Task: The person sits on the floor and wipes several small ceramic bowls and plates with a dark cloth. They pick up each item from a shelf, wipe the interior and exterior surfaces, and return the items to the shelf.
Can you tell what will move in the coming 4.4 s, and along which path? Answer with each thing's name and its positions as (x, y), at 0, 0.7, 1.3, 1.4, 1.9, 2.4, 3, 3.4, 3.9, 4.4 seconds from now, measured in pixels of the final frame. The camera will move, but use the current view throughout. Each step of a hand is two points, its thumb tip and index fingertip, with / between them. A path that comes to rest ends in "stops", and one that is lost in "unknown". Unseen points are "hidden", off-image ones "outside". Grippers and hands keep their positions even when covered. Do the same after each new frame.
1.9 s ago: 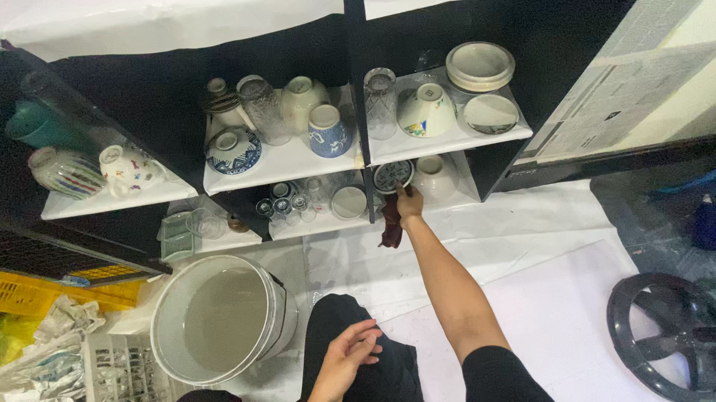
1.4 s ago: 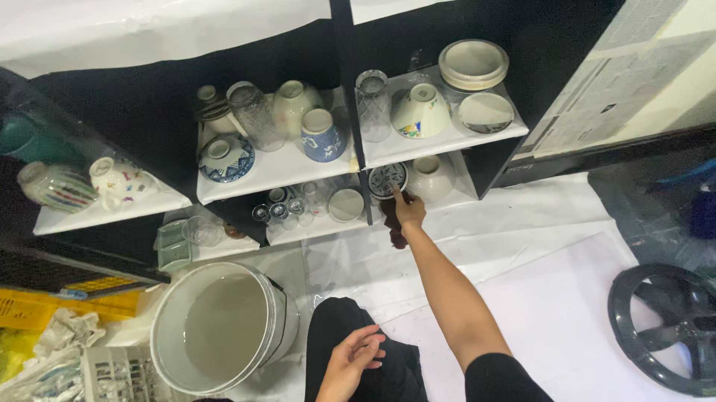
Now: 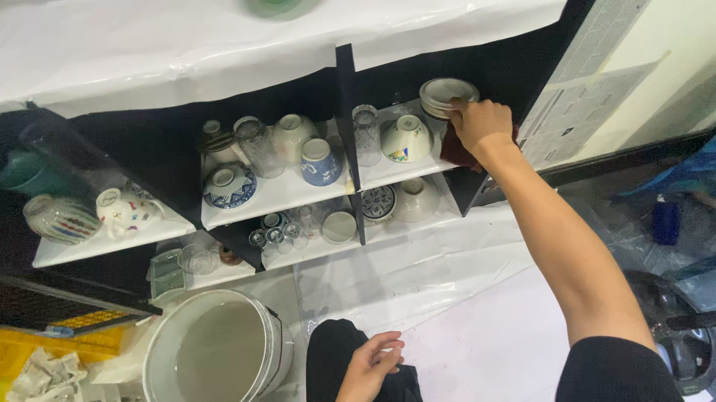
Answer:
small white plate: (449, 93) (470, 84) (319, 311) (298, 328) (226, 383) (219, 377) (235, 377) (231, 376) (243, 379) (239, 376)
dark maroon cloth: (456, 147) (466, 145) (364, 305) (339, 325) (278, 372) (216, 383) (183, 393) outside (184, 399) outside
left hand: (397, 351)/(398, 337) (394, 353)/(396, 340) (240, 330)/(286, 285) (213, 349)/(257, 299) outside/(149, 380) outside/(158, 378) outside/(170, 372) outside/(170, 370) outside/(193, 363) outside/(191, 362)
right hand: (450, 113)/(453, 104) (467, 112)/(470, 98) (332, 342)/(316, 330) (311, 355)/(292, 347) (260, 341)/(264, 333) outside outside/(177, 397) outside outside/(181, 401) outside

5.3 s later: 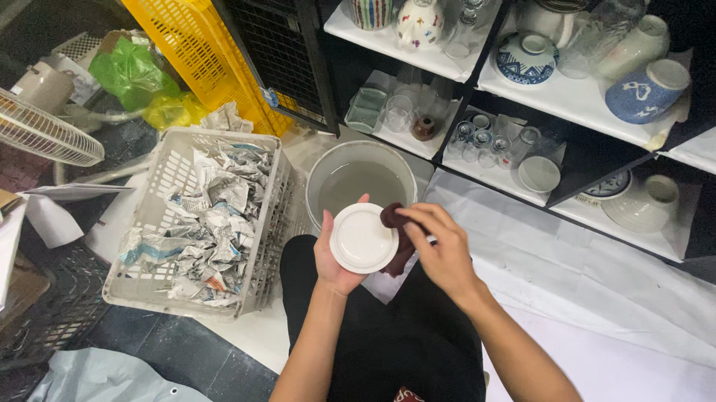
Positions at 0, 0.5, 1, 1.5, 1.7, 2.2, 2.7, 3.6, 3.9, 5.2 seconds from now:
small white plate: (364, 238) (359, 237) (363, 234) (367, 233) (365, 233) (365, 234) (368, 236) (399, 289) (410, 270) (405, 267)
dark maroon cloth: (398, 232) (426, 218) (406, 233) (405, 235) (405, 239) (412, 215) (396, 264) (416, 268) (429, 252) (411, 240)
left hand: (325, 211)/(368, 197) (316, 211)/(363, 192) (321, 210)/(364, 189) (334, 214)/(369, 190) (328, 212)/(365, 188) (331, 217)/(365, 193) (333, 217)/(371, 193) (394, 250)/(409, 226) (387, 224)/(388, 235) (386, 230)/(403, 227)
right hand: (408, 226)/(403, 210) (447, 198)/(446, 189) (434, 218)/(407, 211) (407, 243)/(409, 230) (417, 237)/(409, 230) (408, 242)/(408, 221) (405, 252)/(398, 232) (408, 263)/(397, 254) (422, 252)/(415, 245) (412, 240)/(406, 223)

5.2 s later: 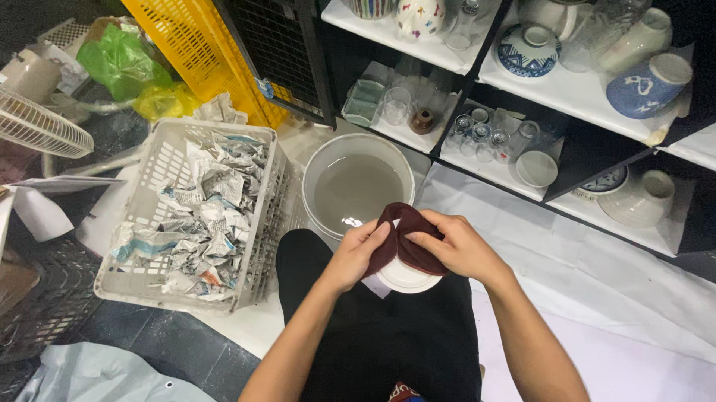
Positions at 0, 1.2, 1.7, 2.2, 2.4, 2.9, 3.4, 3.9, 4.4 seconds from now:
small white plate: (405, 262) (398, 274) (392, 242) (399, 261) (391, 233) (402, 245) (405, 270) (395, 241) (409, 266)
dark maroon cloth: (412, 236) (404, 251) (403, 229) (400, 234) (404, 219) (415, 223) (408, 239) (408, 225) (411, 236)
left hand: (386, 225)/(403, 222) (392, 249)/(391, 239) (380, 226)/(379, 211) (388, 235)/(391, 227) (378, 218)/(376, 206) (389, 229)/(395, 205) (394, 241)/(399, 207) (378, 225)/(378, 200) (394, 238)/(399, 202)
right hand: (413, 235)/(406, 218) (406, 248)/(395, 220) (406, 220)/(407, 200) (404, 228)/(401, 207) (409, 214)/(412, 194) (427, 216)/(417, 207) (408, 228)/(403, 221) (419, 219)/(415, 201) (411, 227)/(404, 215)

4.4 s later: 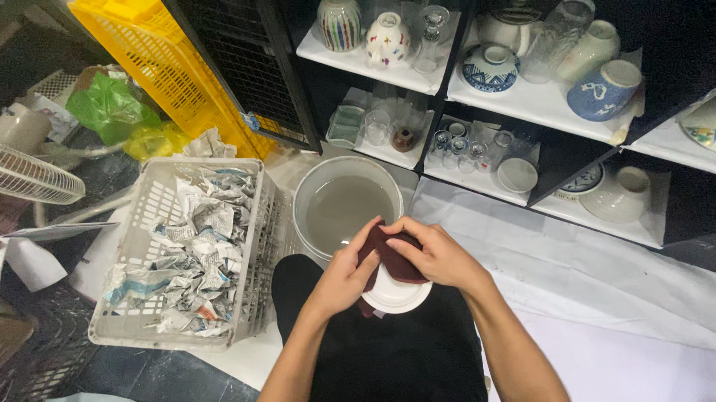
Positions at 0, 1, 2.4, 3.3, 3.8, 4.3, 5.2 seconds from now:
small white plate: (395, 281) (376, 254) (376, 262) (373, 247) (380, 264) (369, 242) (375, 258)
dark maroon cloth: (394, 251) (388, 240) (385, 242) (387, 235) (381, 236) stops
left hand: (377, 255)/(379, 219) (361, 240)/(358, 215) (363, 237)/(365, 225) (359, 233)/(355, 216) (366, 234)/(368, 213) (351, 227)/(350, 210) (360, 234)/(358, 219)
right hand: (393, 243)/(385, 232) (394, 234)/(394, 215) (388, 234)/(386, 218) (396, 226)/(394, 211) (390, 227)/(385, 217) (408, 224)/(394, 211) (398, 222)/(384, 220)

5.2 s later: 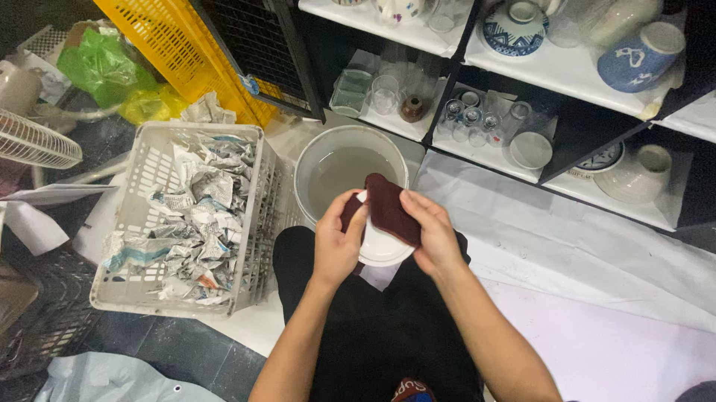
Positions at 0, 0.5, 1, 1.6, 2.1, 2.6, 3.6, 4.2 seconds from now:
small white plate: (381, 233) (372, 232) (356, 224) (370, 239) (375, 241) (375, 241) (380, 238) (385, 243)
dark maroon cloth: (388, 209) (396, 220) (376, 282) (417, 242) (418, 241) (414, 240) (403, 221) (402, 229)
left hand: (366, 208)/(365, 192) (361, 212)/(355, 198) (338, 208)/(348, 201) (356, 220)/(354, 206) (361, 220)/(359, 204) (364, 220)/(362, 204) (365, 220)/(364, 203) (375, 229)/(372, 207)
right hand: (407, 197)/(392, 195) (402, 212)/(401, 200) (405, 241)/(373, 258) (425, 236)/(405, 226) (426, 243)/(408, 224) (426, 240)/(416, 222) (410, 224)/(398, 223) (402, 227)/(402, 222)

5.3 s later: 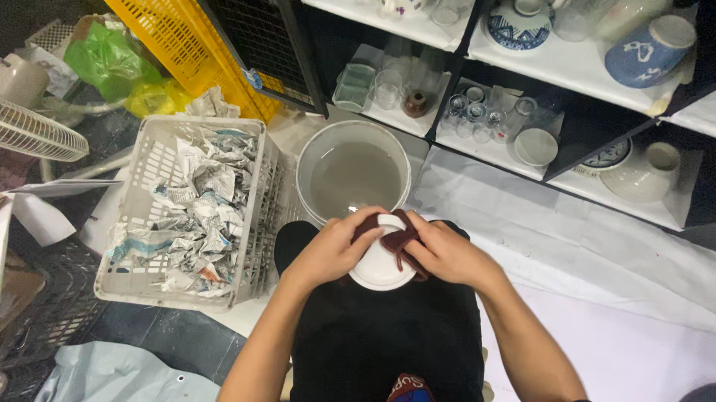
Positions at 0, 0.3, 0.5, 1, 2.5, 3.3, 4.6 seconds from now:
small white plate: (383, 255) (387, 241) (388, 223) (379, 253) (372, 201) (395, 205) (365, 209)
dark maroon cloth: (398, 238) (399, 216) (411, 214) (390, 228) (392, 224) (418, 213) (399, 218)
left hand: (382, 232)/(387, 211) (378, 220)/(377, 199) (368, 207)/(361, 189) (381, 227)/(392, 202) (348, 198)/(337, 177) (369, 203)/(370, 203) (316, 193)/(361, 167)
right hand: (401, 239)/(391, 217) (405, 219)/(398, 209) (405, 216)/(400, 206) (398, 231)/(391, 218) (384, 228)/(386, 208) (409, 203)/(408, 194) (388, 270)/(391, 246)

